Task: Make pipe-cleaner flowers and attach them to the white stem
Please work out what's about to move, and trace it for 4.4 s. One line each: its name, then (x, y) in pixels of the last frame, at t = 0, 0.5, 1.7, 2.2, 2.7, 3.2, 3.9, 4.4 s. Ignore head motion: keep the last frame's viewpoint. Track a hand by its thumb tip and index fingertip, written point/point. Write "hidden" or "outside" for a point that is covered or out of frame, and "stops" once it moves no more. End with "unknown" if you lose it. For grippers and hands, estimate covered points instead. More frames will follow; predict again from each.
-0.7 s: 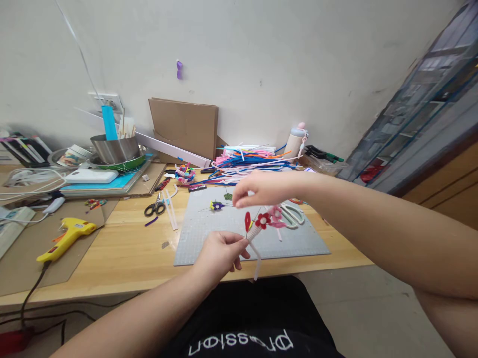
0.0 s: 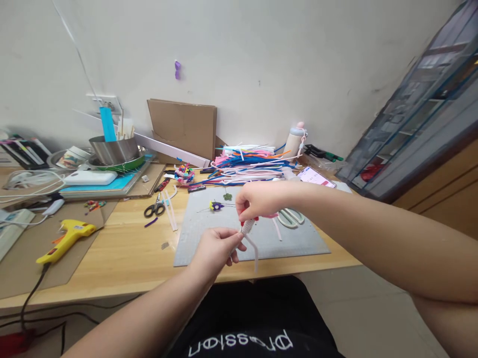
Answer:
white stem with red and pink flowers: (242, 236) (229, 223) (247, 239) (246, 247) (238, 223) (224, 198) (224, 200) (225, 202)
short white pipe cleaner: (255, 253) (246, 234) (245, 231) (243, 230) (241, 229) (229, 194) (230, 193) (228, 197)
left hand: (247, 234)/(246, 242) (235, 221)/(236, 225) (247, 245)/(247, 258) (246, 251)/(250, 262) (238, 220)/(241, 227) (229, 189)/(228, 191) (229, 195)/(228, 199) (229, 199)/(226, 198)
right hand: (246, 220)/(247, 222) (253, 178)/(252, 183) (259, 225)/(259, 233) (251, 242)/(248, 242) (244, 233)/(246, 238) (228, 190)/(227, 196) (233, 195)/(229, 202) (228, 196)/(232, 203)

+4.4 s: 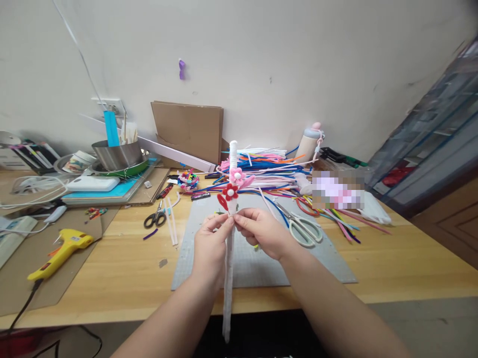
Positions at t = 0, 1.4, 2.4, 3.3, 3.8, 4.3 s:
white stem with red and pink flowers: (231, 223) (233, 229) (232, 230) (237, 229) (234, 229) (230, 233)
short white pipe cleaner: (234, 217) hidden hidden hidden (241, 231) (240, 244)
left hand: (235, 218)/(231, 216) (230, 221)/(228, 225) (224, 218)/(225, 223) (242, 226)/(238, 226) (239, 226)/(235, 220) (236, 238)/(235, 236)
right hand: (233, 216)/(238, 224) (233, 225)/(238, 237) (231, 228)/(238, 240) (239, 221)/(237, 232) (242, 226)/(239, 236) (263, 260)/(258, 273)

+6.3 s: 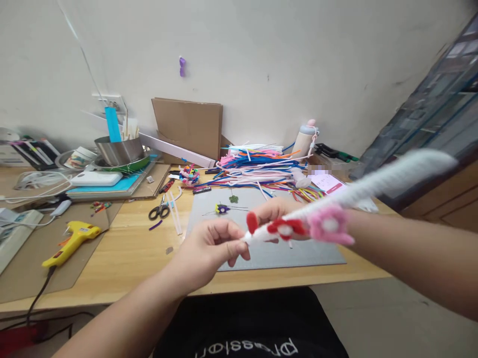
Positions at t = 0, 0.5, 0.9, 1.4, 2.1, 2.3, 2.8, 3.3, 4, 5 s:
white stem with red and pink flowers: (248, 238) (237, 221) (237, 240) (246, 228) (233, 208) (238, 207) (237, 205) (235, 208) (235, 217) (242, 235)
left hand: (250, 246)/(247, 250) (243, 219)/(242, 220) (242, 243)/(248, 255) (248, 234)/(244, 236) (241, 207)/(236, 201) (244, 204)/(235, 200) (241, 200)/(240, 200) (240, 203)/(239, 204) (241, 212)/(242, 219) (247, 236)/(247, 245)
right hand: (255, 235)/(265, 245) (252, 233)/(248, 239) (259, 251)/(262, 259) (247, 210)/(248, 219) (242, 209)/(238, 212) (241, 208)/(241, 210) (246, 208)/(241, 209) (236, 211)/(237, 212) (229, 203)/(227, 210) (257, 168)/(256, 174)

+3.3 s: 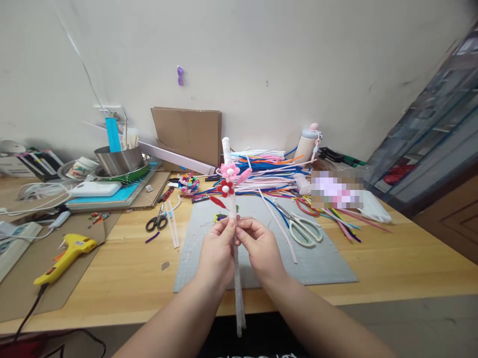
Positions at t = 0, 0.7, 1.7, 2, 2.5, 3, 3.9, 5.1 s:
white stem with red and pink flowers: (233, 225) (233, 234) (240, 256) (234, 251) (232, 250) (227, 245) (236, 245) (237, 248)
left hand: (238, 220)/(238, 219) (240, 229)/(241, 236) (246, 257)/(246, 267) (242, 251)/(241, 256) (241, 246)/(240, 252) (234, 240)/(236, 240) (245, 243)/(244, 250) (243, 245)/(245, 266)
right hand: (234, 228)/(235, 228) (226, 219)/(224, 227) (255, 182)/(255, 187) (258, 170)/(252, 170) (231, 221)/(234, 227) (243, 216)/(244, 224) (238, 224)/(244, 240) (235, 240)/(239, 252)

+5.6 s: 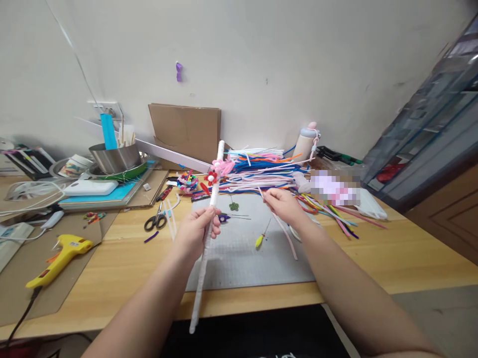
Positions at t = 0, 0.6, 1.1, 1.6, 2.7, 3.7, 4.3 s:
white stem with red and pink flowers: (211, 217) (205, 214) (205, 218) (207, 220) (209, 223) (208, 222) (217, 225)
long bent white pipe cleaner: hidden hidden hidden hidden (284, 115) (282, 235) (282, 243)
straight white pipe cleaner: hidden hidden hidden hidden (291, 168) (309, 171) (309, 171)
left hand: (217, 208)/(220, 213) (210, 206)/(214, 211) (209, 208)/(213, 212) (213, 210)/(216, 215) (216, 213)/(220, 219) (214, 213)/(218, 217) (222, 220)/(226, 225)
right hand: (263, 194)/(265, 204) (265, 203)/(267, 209) (265, 202)/(265, 205) (231, 193)/(229, 189) (314, 101)/(304, 106) (336, 220)/(362, 206) (264, 253)/(262, 260)

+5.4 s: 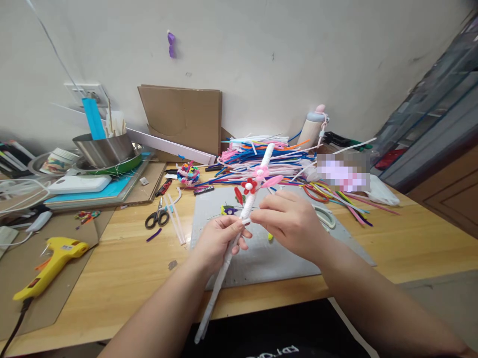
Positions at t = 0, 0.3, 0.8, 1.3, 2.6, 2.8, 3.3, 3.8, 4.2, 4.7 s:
white stem with red and pink flowers: (240, 227) (240, 226) (240, 225) (240, 224) (252, 233) (269, 273) (263, 263) (246, 241) (290, 313) (231, 245)
long bent white pipe cleaner: (288, 221) (284, 222) (284, 241) (316, 304) (343, 192) (334, 173) (361, 218) (386, 261) (340, 201) (259, 250)
left hand: (246, 221)/(248, 227) (248, 221)/(248, 227) (250, 225)/(249, 229) (250, 226)/(249, 228) (256, 238)/(254, 252) (270, 275)/(274, 290) (266, 274)/(261, 282) (247, 247)/(251, 251) (275, 313)/(284, 319) (243, 239)/(243, 250)
right hand: (259, 217)/(252, 221) (260, 216)/(254, 221) (253, 219)/(251, 225) (252, 217)/(254, 224) (281, 242)/(284, 252) (289, 274)/(315, 274) unknown

